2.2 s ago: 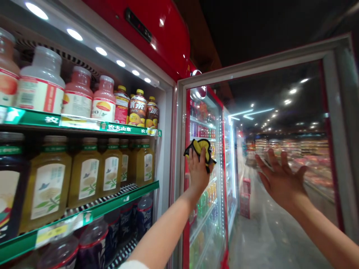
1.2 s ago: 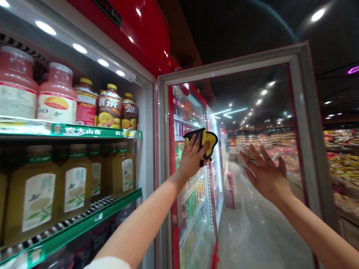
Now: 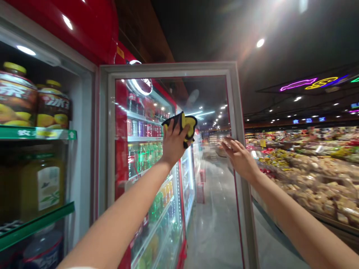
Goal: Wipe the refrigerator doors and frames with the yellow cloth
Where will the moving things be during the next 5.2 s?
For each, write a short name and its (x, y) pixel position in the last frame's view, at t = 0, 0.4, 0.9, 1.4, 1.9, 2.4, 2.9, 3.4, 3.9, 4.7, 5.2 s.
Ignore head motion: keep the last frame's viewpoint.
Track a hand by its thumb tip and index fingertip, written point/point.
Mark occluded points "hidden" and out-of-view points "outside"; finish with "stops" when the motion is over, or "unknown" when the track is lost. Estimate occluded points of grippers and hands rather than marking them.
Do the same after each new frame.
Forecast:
yellow and black cloth: (182, 128) (208, 143) (223, 122) (225, 126) (214, 126) (186, 119) (170, 122) (143, 120) (124, 126) (121, 119) (137, 116)
red-framed glass refrigerator door: (177, 209) (178, 205) (183, 201) (185, 198) (182, 196) (180, 199) (176, 205) (174, 209) (172, 205) (169, 201) (173, 202)
left hand: (190, 140)/(191, 126) (207, 152)/(216, 140) (220, 134)/(228, 121) (225, 139)/(234, 125) (219, 138)/(223, 123) (197, 130)/(195, 115) (183, 134)/(180, 119) (157, 128)/(151, 114) (138, 136)/(132, 122) (131, 129)/(127, 114) (147, 124)/(144, 109)
right hand: (230, 153)/(219, 143) (232, 149)/(222, 143) (241, 154)/(231, 152) (242, 154)/(233, 153) (235, 151)/(227, 150) (233, 150)/(223, 146) (220, 138)/(215, 125) (204, 133)/(203, 119) (197, 129)/(194, 117) (178, 136)/(180, 120) (199, 134)/(192, 125)

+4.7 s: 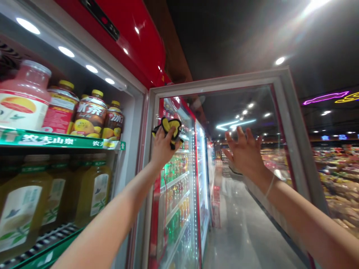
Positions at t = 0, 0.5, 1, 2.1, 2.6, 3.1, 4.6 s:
yellow and black cloth: (169, 132) (184, 129) (218, 136) (275, 123) (271, 144) (294, 202) outside
red-framed glass refrigerator door: (222, 220) (225, 221) (229, 220) (238, 217) (252, 216) (257, 212) outside
left hand: (177, 141)/(174, 127) (192, 137)/(190, 123) (218, 146)/(221, 130) (280, 140)/(287, 123) (277, 166)/(285, 148) (285, 212)/(302, 203) outside
right hand: (223, 149)/(226, 133) (247, 149)/(237, 139) (261, 153)/(249, 143) (310, 174)/(294, 172) (339, 190)/(314, 179) (346, 198)/(321, 192) outside

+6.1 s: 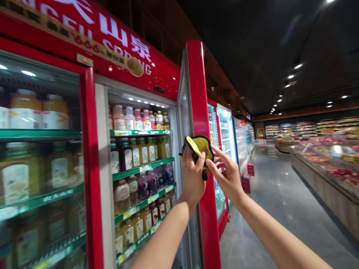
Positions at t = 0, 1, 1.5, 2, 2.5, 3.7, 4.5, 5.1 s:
yellow and black cloth: (199, 151) (163, 126) (158, 92) (167, 90) (168, 53) (180, 132) (189, 130) (196, 182)
red-framed glass refrigerator door: (197, 187) (161, 187) (162, 183) (170, 179) (173, 175) (170, 181) (171, 178) (177, 173)
left hand: (204, 166)/(207, 150) (172, 157)/(158, 129) (177, 161)/(155, 137) (185, 160)/(164, 139) (188, 159)/(167, 139) (166, 156)/(167, 136) (170, 156)/(176, 135) (174, 159)/(182, 137)
right hand: (208, 162)/(210, 147) (170, 123)/(158, 113) (160, 104)/(151, 95) (166, 105)/(160, 95) (168, 68)/(164, 56) (182, 147)/(173, 135) (190, 146)/(184, 131) (197, 201)/(190, 186)

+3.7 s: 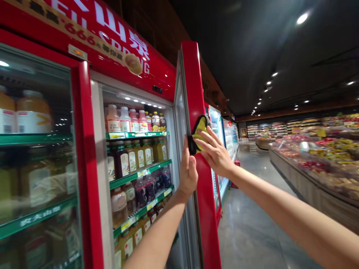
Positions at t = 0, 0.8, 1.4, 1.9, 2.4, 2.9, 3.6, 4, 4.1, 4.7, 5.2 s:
yellow and black cloth: (199, 134) (208, 132) (214, 183) (228, 242) (242, 257) outside outside outside (195, 266) (160, 218) (134, 190)
red-framed glass refrigerator door: (197, 183) (200, 178) (202, 170) (204, 165) (211, 169) (211, 177) (209, 185) (183, 188) (177, 190) (155, 208) (155, 199)
left hand: (191, 158)/(187, 138) (197, 158)/(197, 136) (201, 160)/(202, 138) (221, 157)/(211, 136) (235, 159)/(227, 138) (247, 231)/(255, 231) (235, 225)/(233, 225) (205, 238)/(211, 227) (196, 237)/(203, 224) (136, 234)/(142, 209) (112, 227)/(118, 209)
right hand: (202, 148)/(192, 137) (209, 147)/(204, 133) (216, 201)/(209, 188) (229, 256)/(220, 242) outside/(236, 249) outside outside/(239, 260) outside/(206, 245) (196, 260)/(197, 238) (159, 213)/(159, 206) (138, 190)/(133, 182)

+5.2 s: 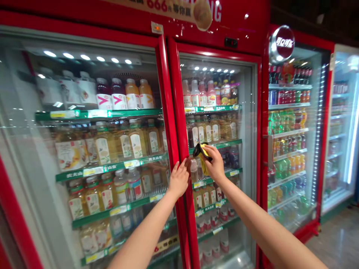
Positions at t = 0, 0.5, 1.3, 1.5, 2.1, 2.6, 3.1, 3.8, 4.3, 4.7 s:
yellow and black cloth: (202, 155) (198, 145) (195, 105) (195, 118) (182, 78) (182, 61) (194, 77) (204, 102) (212, 120) (203, 139)
red-framed glass refrigerator door: (220, 168) (221, 158) stops
left hand: (187, 177)/(190, 166) (190, 171)/(189, 156) (194, 147)/(191, 132) (188, 142)/(187, 127) (183, 144)/(187, 129) (179, 119)/(180, 103) (184, 107)/(178, 92) (181, 106)/(180, 92) stops
right hand: (205, 156)/(200, 148) (193, 154)/(185, 146) (190, 118)/(181, 109) (191, 125)/(182, 119) (181, 89)/(171, 79) (174, 71)/(168, 58) (187, 84)/(182, 71) (198, 109)/(192, 103) (208, 128)/(200, 122) (201, 145)/(192, 142)

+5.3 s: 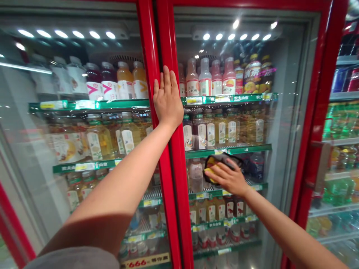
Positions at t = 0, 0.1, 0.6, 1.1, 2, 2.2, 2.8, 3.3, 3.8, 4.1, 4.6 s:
yellow and black cloth: (222, 169) (245, 156) (219, 116) (217, 80) (193, 32) (209, 8) (249, 26) (277, 27) (298, 32) (313, 14) (321, 5)
left hand: (176, 95)/(176, 69) (177, 95)/(176, 69) (177, 92)/(175, 65) (174, 90)/(171, 67) (169, 93)/(169, 69) (168, 93)/(169, 68) (199, 84)/(200, 61) (241, 73)/(243, 51) (256, 71)/(258, 49) (266, 69)/(273, 46) (271, 76)/(279, 56)
right hand: (218, 175)/(206, 170) (232, 168)/(229, 157) (209, 135)/(204, 119) (205, 101)/(200, 84) (185, 44)/(172, 25) (194, 21)/outside (225, 34)/(225, 13) (259, 32)/(261, 11) (283, 32)/(283, 17) (296, 23)/(294, 9) (302, 21)/(305, 1)

